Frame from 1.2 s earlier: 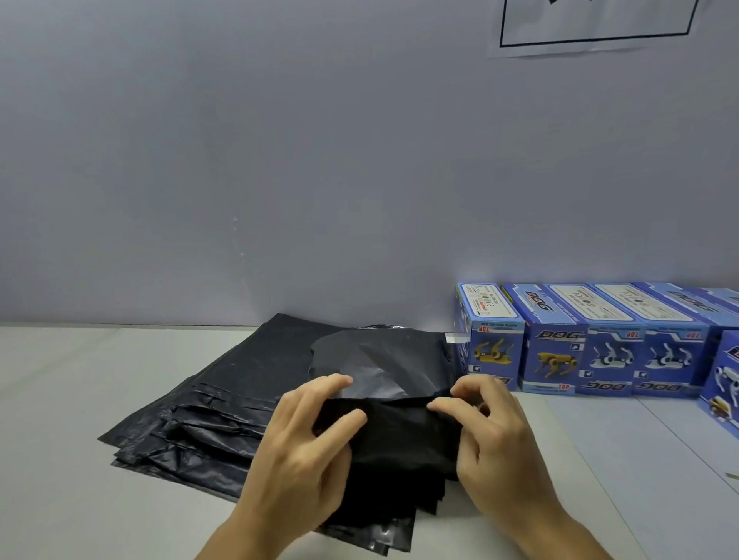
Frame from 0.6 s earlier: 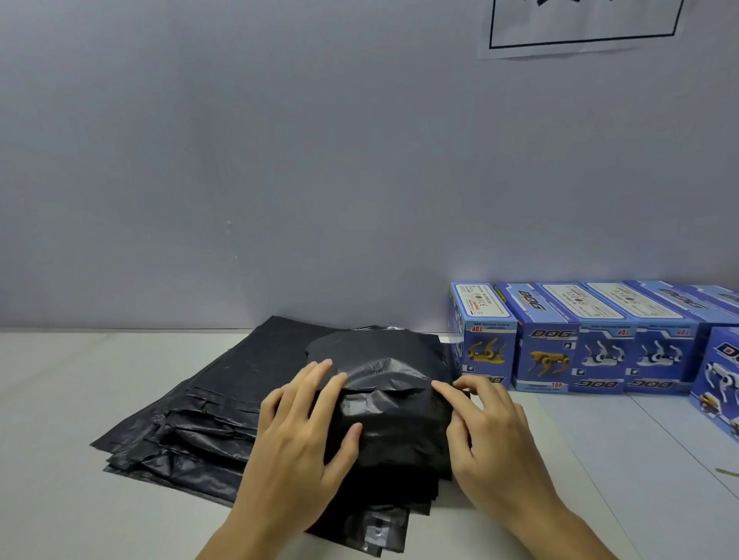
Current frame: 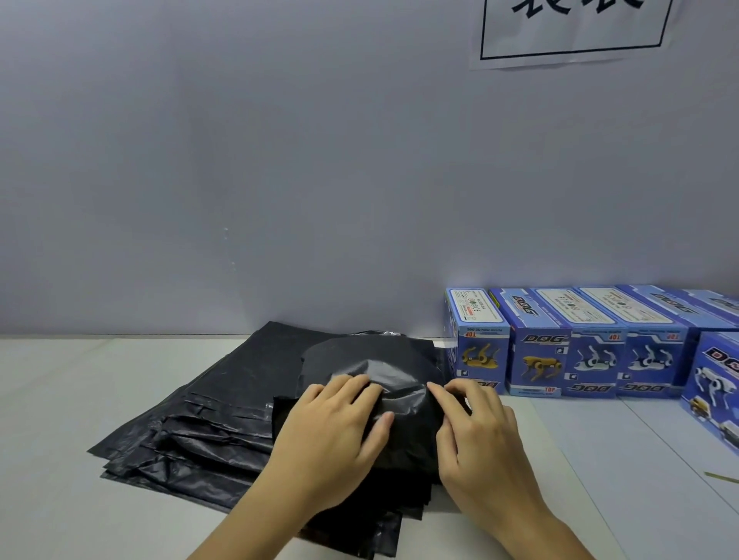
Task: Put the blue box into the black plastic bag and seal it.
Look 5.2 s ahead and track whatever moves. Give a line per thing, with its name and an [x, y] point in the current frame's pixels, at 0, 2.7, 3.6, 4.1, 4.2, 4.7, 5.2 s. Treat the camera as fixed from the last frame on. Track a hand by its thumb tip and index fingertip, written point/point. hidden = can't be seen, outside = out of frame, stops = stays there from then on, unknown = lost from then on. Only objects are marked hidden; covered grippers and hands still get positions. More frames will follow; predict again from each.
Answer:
blue toy dog box: [714, 387] [714, 387] hidden hidden hidden [438, 399] [394, 415]

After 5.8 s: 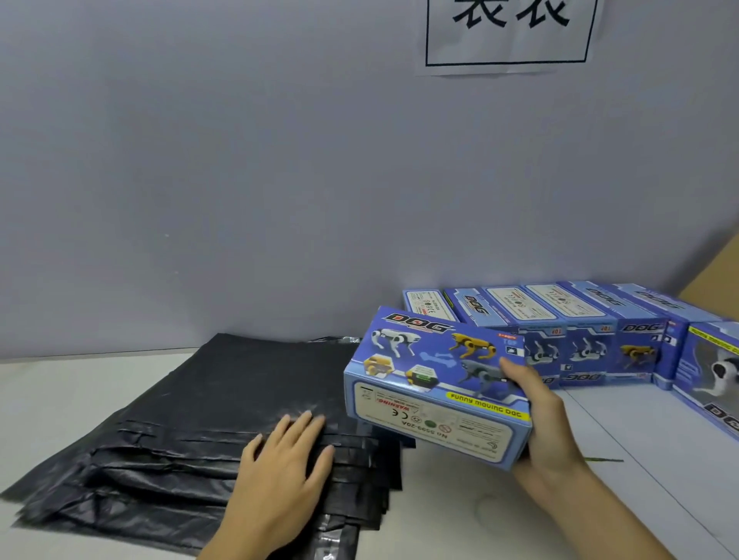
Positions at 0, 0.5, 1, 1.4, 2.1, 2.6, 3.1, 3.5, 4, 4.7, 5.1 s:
blue toy dog box: [439, 383] [461, 380] [442, 390] [425, 441] [414, 432] [405, 438] [406, 421] [392, 432] [398, 423] [400, 416] [405, 419]
black plastic bag: [248, 390] [270, 403] [265, 405] [246, 403] [239, 407] [237, 406] [246, 403] [237, 410] [250, 405] [274, 398] [284, 397]
left hand: [331, 439]/[326, 399] [315, 442]/[285, 477] [313, 442]/[309, 450] [295, 439]/[302, 427] [314, 442]/[317, 401] [296, 423]/[302, 402] [307, 426]/[311, 421] [313, 413]/[323, 418] [319, 424]/[338, 401] [330, 463]/[326, 376] [364, 526]/[342, 381]
right hand: [495, 361]/[471, 357] [515, 354]/[498, 351] [496, 361]/[486, 362] [472, 382]/[448, 405] [467, 375]/[440, 405] [458, 381]/[436, 403] [457, 379]/[456, 380] [437, 390]/[442, 386] [434, 392]/[450, 383] [444, 386]/[460, 381] [444, 385]/[459, 383]

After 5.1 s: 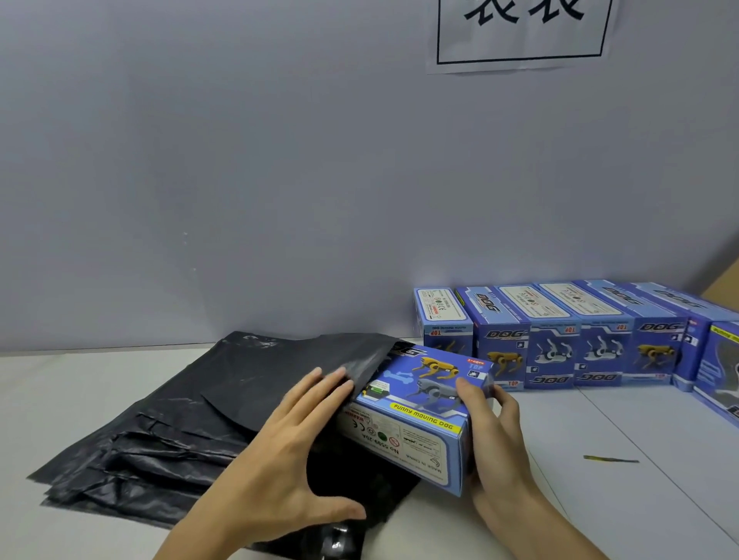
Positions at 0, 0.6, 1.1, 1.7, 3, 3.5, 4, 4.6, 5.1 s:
blue toy dog box: [413, 413] [409, 417] [415, 431] [395, 423] [450, 422] [398, 453] hidden hidden hidden
black plastic bag: [294, 387] [284, 394] [299, 401] [320, 408] [398, 398] [384, 404] [378, 403] stops
left hand: [371, 514]/[351, 373] [321, 461]/[335, 370] [350, 461]/[364, 392] [337, 462]/[347, 382] [369, 451]/[384, 414] [350, 463]/[375, 407] [349, 483]/[380, 426] [343, 460]/[379, 433] [326, 445]/[365, 422]
right hand: [453, 379]/[469, 379] [449, 374]/[450, 381] [440, 380]/[444, 385] [413, 410]/[429, 391] [420, 424]/[443, 408] [401, 435]/[437, 397] [392, 443]/[429, 475] [375, 444]/[387, 478] [372, 443]/[386, 467]

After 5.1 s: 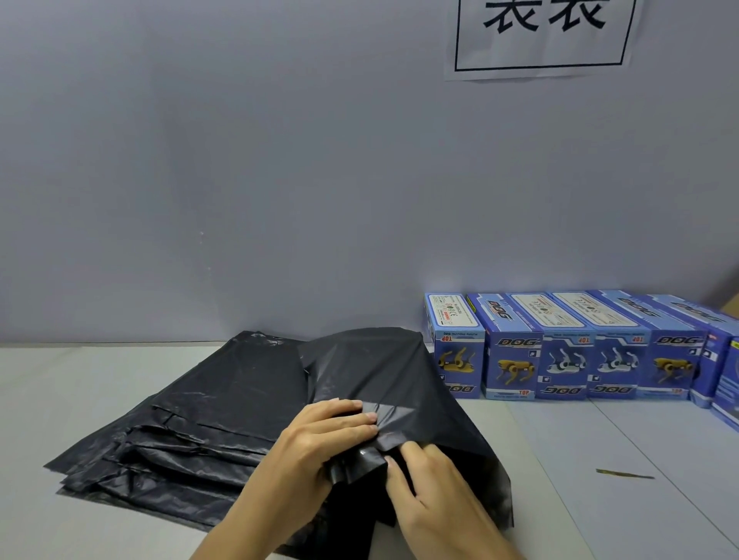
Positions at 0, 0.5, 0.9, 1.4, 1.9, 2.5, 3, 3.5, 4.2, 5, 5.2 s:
black plastic bag: [387, 402] [373, 393] [367, 391] [366, 390] [368, 393] [380, 409] [374, 413] [367, 411] [367, 396] [363, 411] [362, 412]
left hand: [335, 447]/[375, 426] [359, 449]/[371, 438] [318, 405]/[329, 407] [301, 390]/[316, 382] [301, 386]/[318, 384] [304, 386]/[303, 422] [314, 392]/[311, 422] [309, 394]/[323, 411] [302, 384]/[331, 384] [323, 381]/[337, 375] [321, 394]/[325, 378]
right hand: [381, 447]/[395, 472] [454, 421]/[419, 421] [424, 453]/[404, 423] [455, 418]/[444, 418] [465, 397]/[450, 392] [475, 398]/[461, 401] [458, 421]/[448, 430] [426, 433]/[419, 425] [427, 410]/[420, 384] [420, 418]/[414, 381] [423, 411]/[415, 379]

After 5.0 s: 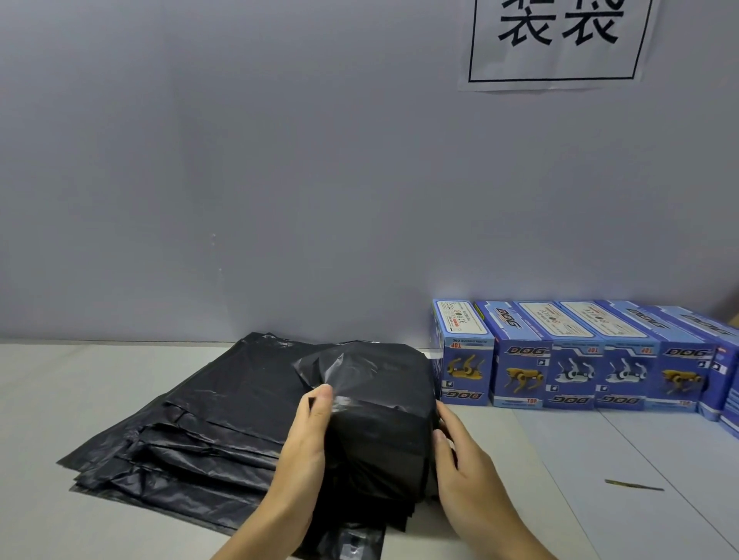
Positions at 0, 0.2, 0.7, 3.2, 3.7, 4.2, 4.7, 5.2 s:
black plastic bag: [375, 416] [374, 417] [352, 396] hidden hidden hidden hidden hidden
blue toy dog box: [730, 398] [730, 398] [730, 398] [730, 398] [624, 395] [539, 392] [471, 390] [456, 429]
left hand: [337, 385]/[350, 379] [334, 397]/[338, 382] [296, 389]/[290, 371] unknown
right hand: [431, 424]/[425, 387] [434, 417]/[426, 384] [407, 431]/[403, 394] unknown

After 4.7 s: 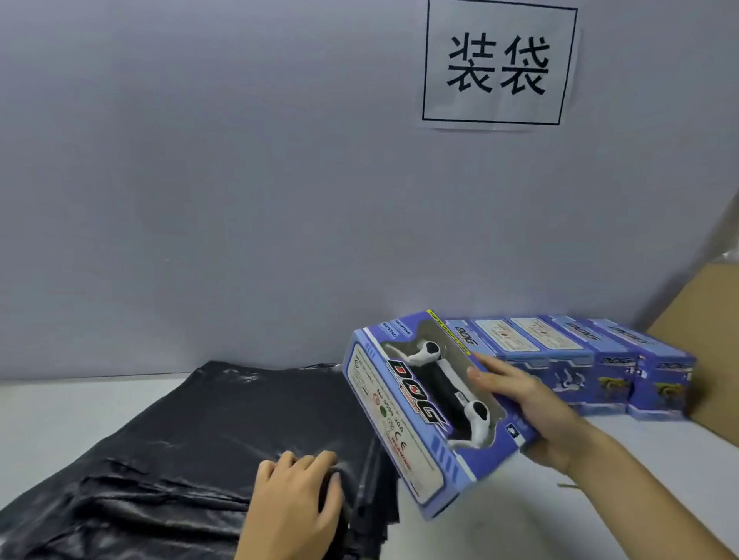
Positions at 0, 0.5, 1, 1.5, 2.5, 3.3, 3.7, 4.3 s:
blue toy dog box: [436, 410] [424, 450] [411, 443] [419, 415] [484, 411] [481, 420] [458, 473] [449, 435]
black plastic bag: [242, 427] [242, 427] [242, 427] [242, 427] [283, 440] [274, 435] [277, 432] [282, 431]
left hand: [338, 474]/[344, 478] [357, 421]/[333, 384] [376, 406]/[343, 389] [338, 406]/[352, 412] [350, 466]/[345, 463] [333, 446]/[346, 429] [339, 442]/[347, 396] [359, 457]/[375, 404]
right hand: [467, 377]/[451, 355] [447, 419]/[441, 393] [458, 401]/[447, 384] [475, 395]/[463, 386] [538, 379]/[520, 377] [532, 379]/[510, 402] [491, 404]/[485, 437] [501, 384]/[483, 400]

